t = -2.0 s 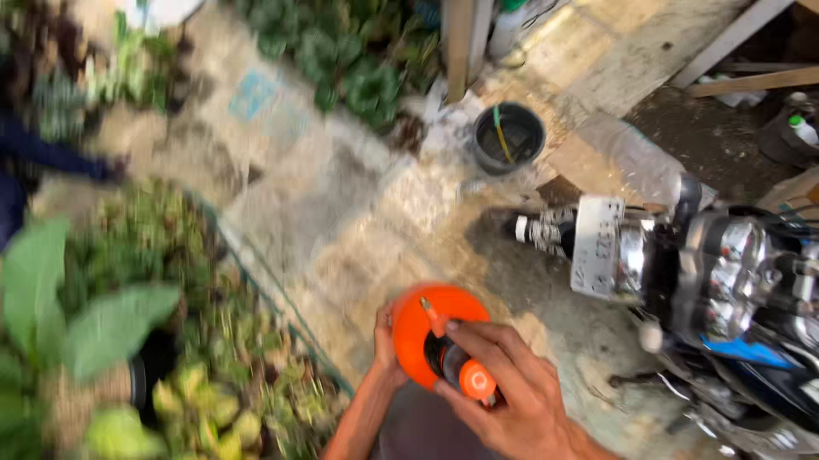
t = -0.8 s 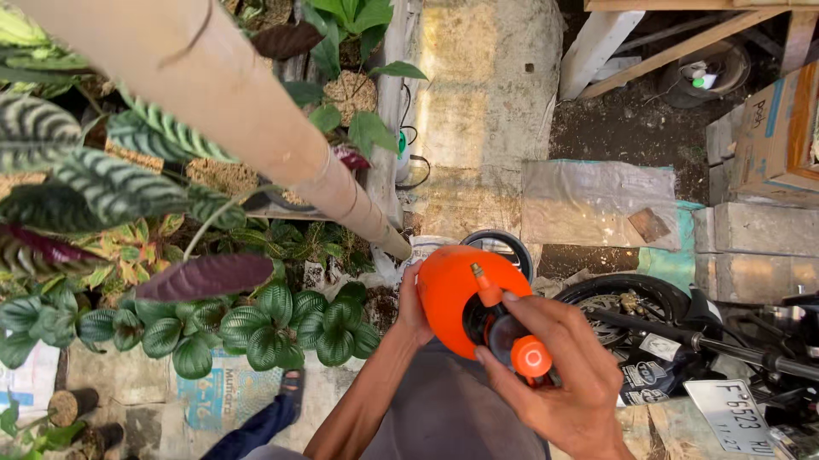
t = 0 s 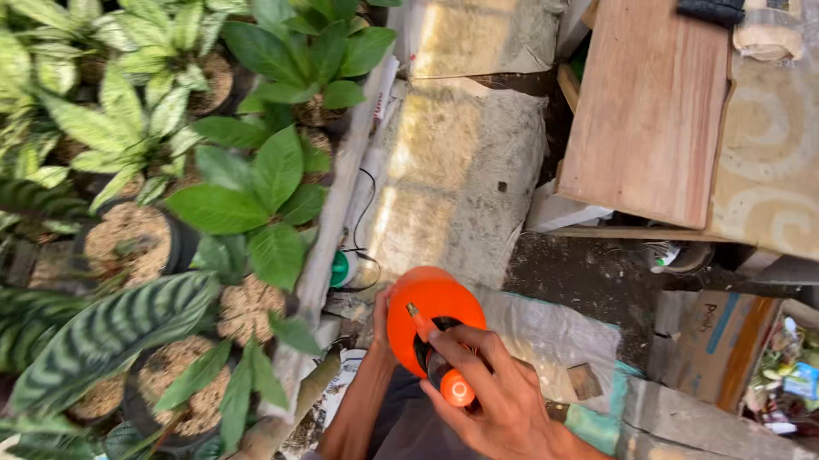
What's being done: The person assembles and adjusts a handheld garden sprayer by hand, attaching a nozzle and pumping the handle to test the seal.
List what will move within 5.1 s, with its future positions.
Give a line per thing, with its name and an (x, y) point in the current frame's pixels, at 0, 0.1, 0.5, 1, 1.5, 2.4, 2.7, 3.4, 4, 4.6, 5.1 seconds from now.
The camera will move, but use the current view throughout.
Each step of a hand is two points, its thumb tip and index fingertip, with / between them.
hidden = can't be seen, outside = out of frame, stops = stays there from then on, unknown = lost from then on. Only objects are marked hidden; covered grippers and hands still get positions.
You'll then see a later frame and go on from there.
orange handheld pump sprayer: (435, 332) (460, 281) (490, 141) (451, 161) (432, 187) (419, 182) stops
left hand: (390, 285)/(427, 279) (410, 248)/(447, 243) (444, 140)/(474, 136) (420, 178)/(434, 175) (404, 205)/(415, 205) (430, 193)/(407, 180) stops
right hand: (429, 388)/(435, 334) (461, 318)/(473, 263) (496, 130)/(510, 95) (451, 146)/(452, 125) (429, 182)/(431, 169) (416, 183)/(416, 171) (413, 185)/(414, 171) (398, 168)/(410, 169) stops

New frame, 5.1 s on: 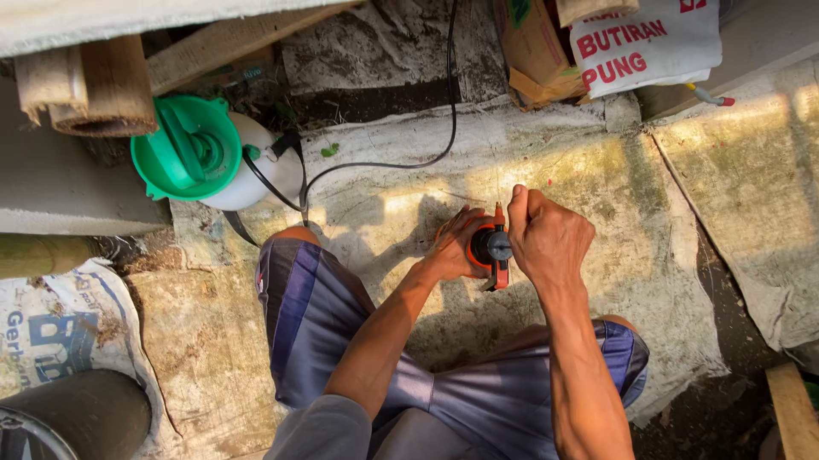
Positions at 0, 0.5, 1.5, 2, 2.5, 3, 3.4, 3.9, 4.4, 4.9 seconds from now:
orange handheld pump sprayer: (485, 245) (489, 241) (484, 257) (489, 237) (494, 237) (496, 236) (496, 234) (500, 227) (493, 232) (499, 225)
left hand: (484, 284)/(490, 220) (487, 277)/(495, 216) (497, 263)/(491, 235) (506, 242)/(499, 210) (511, 247)/(508, 209) (509, 246)/(503, 207) (508, 242)/(503, 208) (510, 244)/(508, 203) (511, 243)/(504, 214) (508, 244)/(507, 196)
right hand: (512, 195)/(519, 230) (521, 188)/(525, 227) (485, 202)/(495, 230) (498, 178)/(504, 205) (505, 182)/(512, 208) (507, 178)/(513, 204) (514, 175)/(521, 200) (525, 170)/(529, 199) (501, 180)/(510, 206) (516, 168)/(525, 196)

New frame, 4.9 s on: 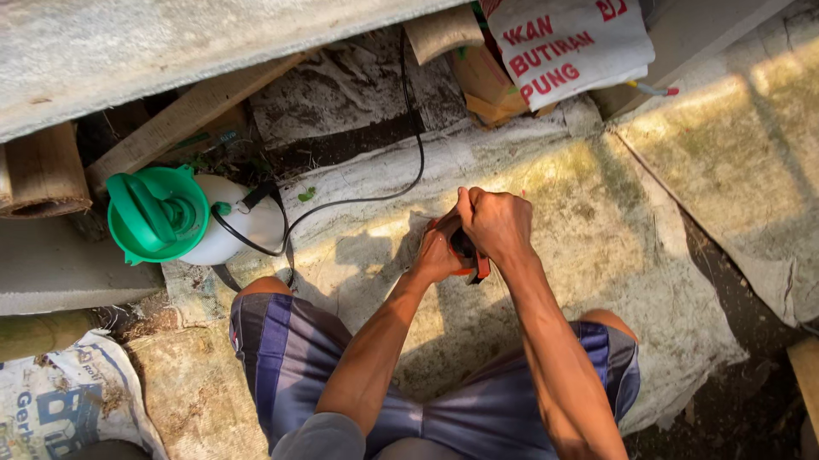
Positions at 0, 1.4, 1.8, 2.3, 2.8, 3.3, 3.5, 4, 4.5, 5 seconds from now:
left hand: (479, 263)/(470, 218) (476, 269)/(465, 238) (481, 267)/(471, 228) (478, 265)/(469, 243) (477, 264)/(468, 236) (481, 264)/(472, 230) (480, 265)/(470, 238) (482, 266)/(473, 231) (484, 262)/(475, 228) (477, 266)/(466, 244)
right hand: (460, 190)/(476, 215) (447, 210)/(464, 230) (462, 197)/(477, 225) (451, 205)/(467, 225) (449, 200)/(467, 223) (456, 198)/(475, 219) (451, 206)/(468, 228) (459, 205)/(475, 227) (458, 193)/(476, 215) (450, 208)/(465, 225)

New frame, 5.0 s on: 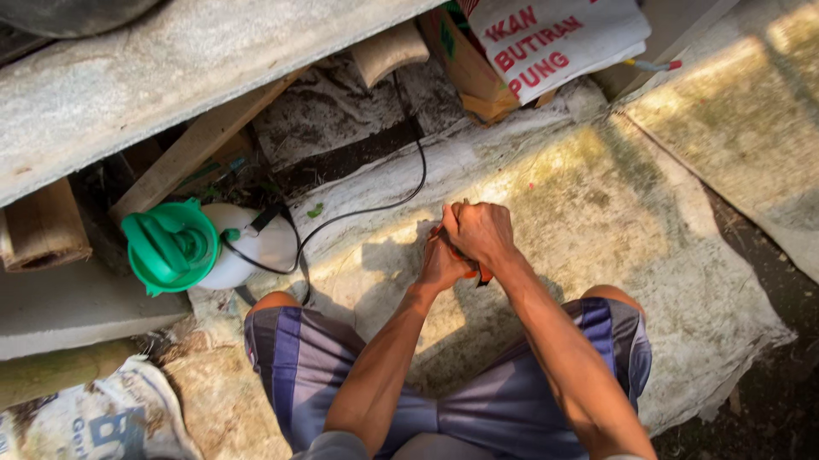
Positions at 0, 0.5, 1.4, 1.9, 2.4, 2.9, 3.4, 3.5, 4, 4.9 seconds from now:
orange handheld pump sprayer: (463, 253) (472, 245) (502, 289) hidden hidden hidden hidden hidden hidden hidden
left hand: (481, 261)/(469, 239) (480, 263)/(469, 221) (428, 286)/(439, 288) (605, 353)/(700, 378) unknown
right hand: (445, 206)/(463, 222) (482, 254)/(503, 237) (520, 298)/(509, 300) unknown

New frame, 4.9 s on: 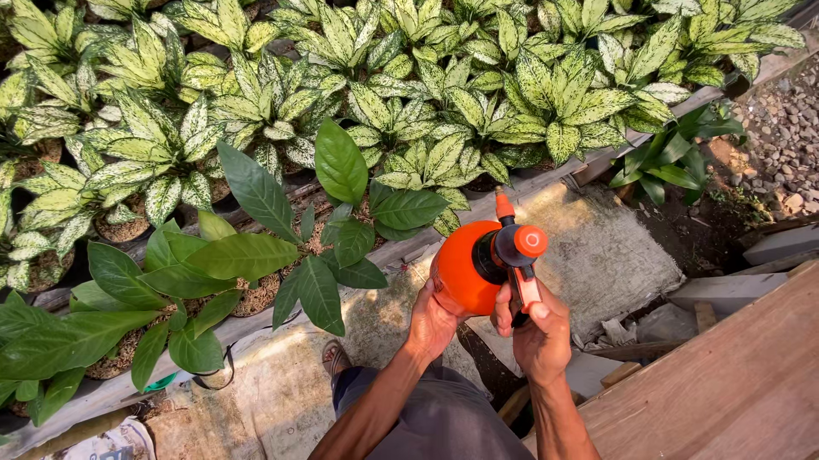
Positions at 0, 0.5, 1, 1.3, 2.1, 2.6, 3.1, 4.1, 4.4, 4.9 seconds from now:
orange handheld pump sprayer: (484, 263) (499, 262) (505, 269) (503, 272) (511, 272) (508, 269) (509, 267) (501, 267) (502, 269) (499, 274)
left hand: (429, 282)/(452, 268) (485, 204)/(501, 209) (508, 208)/(518, 212) (512, 209)/(513, 218) (518, 208)/(528, 214) (516, 204)/(529, 213) (515, 207)/(525, 211) (507, 207)/(509, 214) (509, 209)/(513, 215) (506, 215)/(514, 219)
right hand: (541, 306)/(506, 295) (555, 304)/(521, 294) (542, 320)/(511, 305) (537, 323)/(508, 308) (539, 319)/(513, 306) (537, 317)/(513, 303) (539, 316)/(512, 303) (528, 313)/(504, 299) (529, 316)/(505, 301) (528, 320)/(503, 307)

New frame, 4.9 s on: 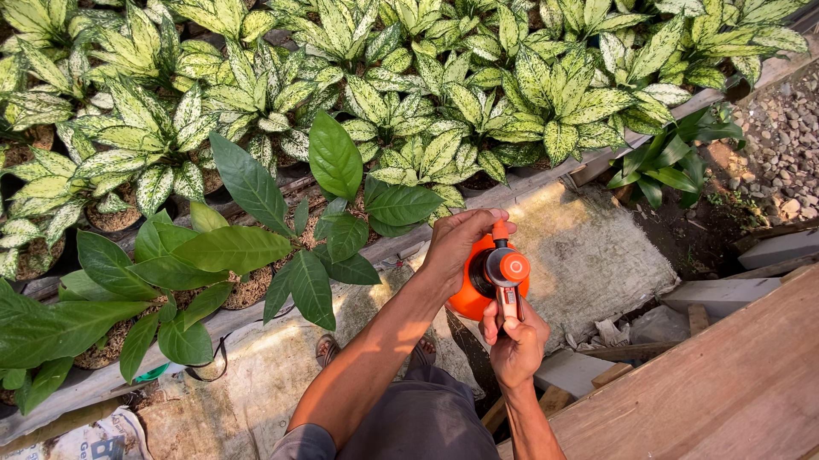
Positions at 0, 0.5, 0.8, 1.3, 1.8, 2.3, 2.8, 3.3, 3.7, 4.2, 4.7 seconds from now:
orange handheld pump sprayer: (488, 275) (476, 286) (457, 287) (439, 266) (416, 303) (337, 397) (306, 400) (320, 369) (326, 362) (316, 365) (313, 367)
left hand: (496, 215)/(504, 219) (485, 225)/(492, 230) (433, 239)/(437, 230) (392, 263)/(420, 258) (384, 282)/(408, 283) (323, 357)/(343, 366) (295, 374)/(307, 378) (313, 348)/(322, 351) stops
right hand: (515, 322)/(490, 307) (502, 333)/(481, 318) (493, 332)/(472, 318) (472, 309)/(447, 299) (439, 354)/(413, 343) (344, 446)/(317, 437) (311, 428)/(293, 431) (322, 389)/(311, 390) (327, 380)/(320, 382) (319, 378)/(318, 380) (309, 379)/(319, 378)

